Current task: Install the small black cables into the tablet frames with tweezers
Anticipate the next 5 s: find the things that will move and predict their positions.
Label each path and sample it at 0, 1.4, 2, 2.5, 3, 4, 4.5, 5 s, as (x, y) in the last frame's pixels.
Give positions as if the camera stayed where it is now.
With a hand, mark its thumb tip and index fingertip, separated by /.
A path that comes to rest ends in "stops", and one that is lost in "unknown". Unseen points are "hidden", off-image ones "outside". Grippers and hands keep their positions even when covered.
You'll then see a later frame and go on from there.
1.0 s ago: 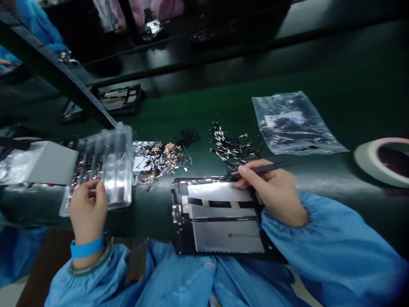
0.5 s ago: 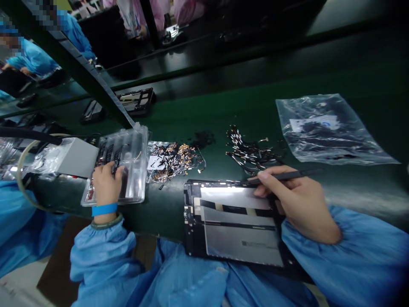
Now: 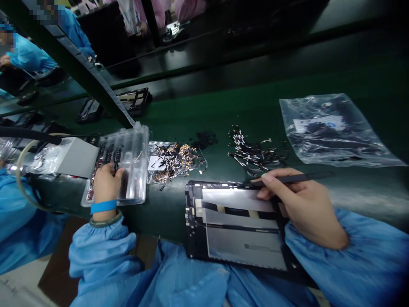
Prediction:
black tweezers: (288, 179) (262, 209) (252, 210) (259, 187) (232, 219) (290, 192) (268, 206) hidden
small circuit board strip with cable: (116, 168) (232, 195) (228, 189) (231, 191) (215, 193) (254, 174) (253, 184) (245, 187)
left hand: (121, 169)/(116, 165) (227, 195)/(235, 207) (216, 192)/(228, 200) (233, 204)/(252, 214) (210, 188)/(212, 185) (153, 179)/(156, 179) unknown
right hand: (259, 174)/(261, 179) (241, 202)/(243, 208) (250, 190)/(242, 194) (232, 181)/(222, 188) (222, 200)/(216, 194) (264, 181)/(255, 176) (264, 189)/(256, 187) (253, 197)/(246, 191)

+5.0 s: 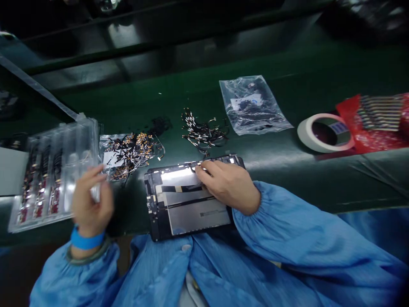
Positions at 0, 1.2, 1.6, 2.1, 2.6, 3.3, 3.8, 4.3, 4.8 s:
black tweezers: hidden hidden hidden hidden hidden (261, 192) (219, 178) (220, 173) (272, 192)
right hand: (203, 174)/(198, 170) (215, 175)/(208, 172) (214, 173)/(208, 170) (213, 173)/(208, 170) (211, 174)/(207, 169) (245, 186)/(245, 184) (217, 172)/(216, 171) (218, 171)/(218, 173) (249, 184)/(251, 192)

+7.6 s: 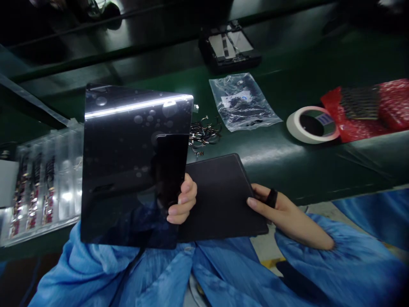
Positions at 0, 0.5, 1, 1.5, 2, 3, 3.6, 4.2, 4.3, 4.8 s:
black tweezers: (272, 199) (271, 200) (339, 176) (239, 159) (216, 166) (211, 158) (208, 159) stops
black tablet frame with screen: hidden hidden (205, 190) (197, 205) (191, 204) stops
black rectangular pad: (214, 198) (214, 198) (224, 225) hidden hidden hidden hidden hidden hidden hidden
right hand: (242, 199)/(230, 193) (242, 200)/(231, 195) (299, 166)/(277, 170) (213, 162)/(212, 158) (198, 171)/(197, 170) (199, 158)/(202, 165) (197, 158)/(200, 164) stops

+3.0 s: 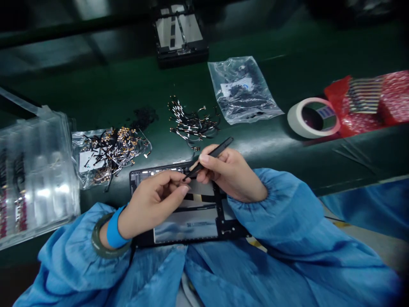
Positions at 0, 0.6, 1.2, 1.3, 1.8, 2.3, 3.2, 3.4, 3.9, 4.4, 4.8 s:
black tweezers: (210, 156) (206, 157) (204, 159) (204, 159) (206, 158) (204, 159) (205, 159) (216, 153) (212, 157) (240, 158) (292, 172)
left hand: (189, 188)/(188, 184) (185, 184)/(186, 184) (188, 185)/(188, 183) (188, 185)/(187, 184) (190, 185)/(186, 189) (188, 185)/(188, 189) (180, 184)/(189, 186) (176, 180)/(179, 161) (173, 190)/(183, 178) (176, 185)/(182, 169) (178, 183)/(184, 167)
right hand: (196, 158)/(199, 163) (194, 156)/(197, 162) (192, 155)/(195, 162) (192, 155)/(195, 162) (191, 157)/(196, 163) (190, 156)/(194, 165) (192, 157)/(197, 165) (204, 150)/(206, 159) (192, 160)/(196, 161) (222, 153)/(225, 158) (264, 173)/(255, 174)

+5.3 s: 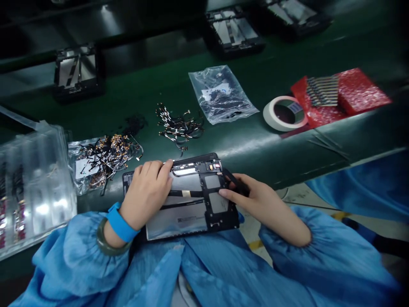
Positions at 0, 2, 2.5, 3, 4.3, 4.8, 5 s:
black tweezers: (235, 181) hidden (289, 114) (248, 109) (245, 109) (247, 109) (255, 101)
black tablet frame with screen: (181, 198) (24, 83) stops
black tablet frame with screen: (233, 30) (155, 49) (158, 190) (173, 206) (168, 204) stops
left hand: (169, 178)/(171, 163) (105, 151)/(140, 147) (121, 177)/(122, 171) (157, 181)/(158, 166) (155, 177)/(156, 168) (154, 177)/(155, 167) (152, 176)/(154, 168)
right hand: (220, 189)/(222, 180) (178, 46)/(197, 61) (296, 94)/(258, 118) (229, 111)/(232, 107) (229, 107)/(232, 108) (230, 104)/(235, 107) (234, 102)/(237, 107)

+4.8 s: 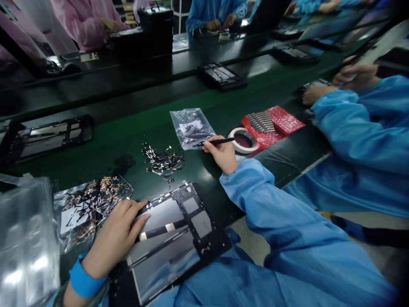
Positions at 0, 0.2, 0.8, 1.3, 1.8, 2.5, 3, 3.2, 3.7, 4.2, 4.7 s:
black tweezers: (216, 142) (219, 139) (157, 188) (152, 191) (157, 179) (153, 188) (152, 191) (152, 191) (161, 183) (164, 177) (164, 180)
left hand: (147, 215)/(147, 204) (144, 215)/(146, 205) (146, 214)/(141, 207) (147, 218)/(140, 222) (140, 215)/(123, 198) (146, 223)/(150, 220) (146, 222)/(149, 221) (147, 222)/(150, 221) (106, 210)/(113, 209) (6, 287)/(17, 277) (3, 283)/outside
right hand: (202, 141)/(207, 141) (204, 141)/(208, 142) (135, 205)/(144, 196) (139, 197)/(148, 198) (142, 187)/(151, 188) (140, 198)/(151, 195) (139, 200)/(151, 196) (139, 200)/(151, 196) (146, 195)/(154, 192) (145, 187)/(158, 185) (145, 191)/(158, 189)

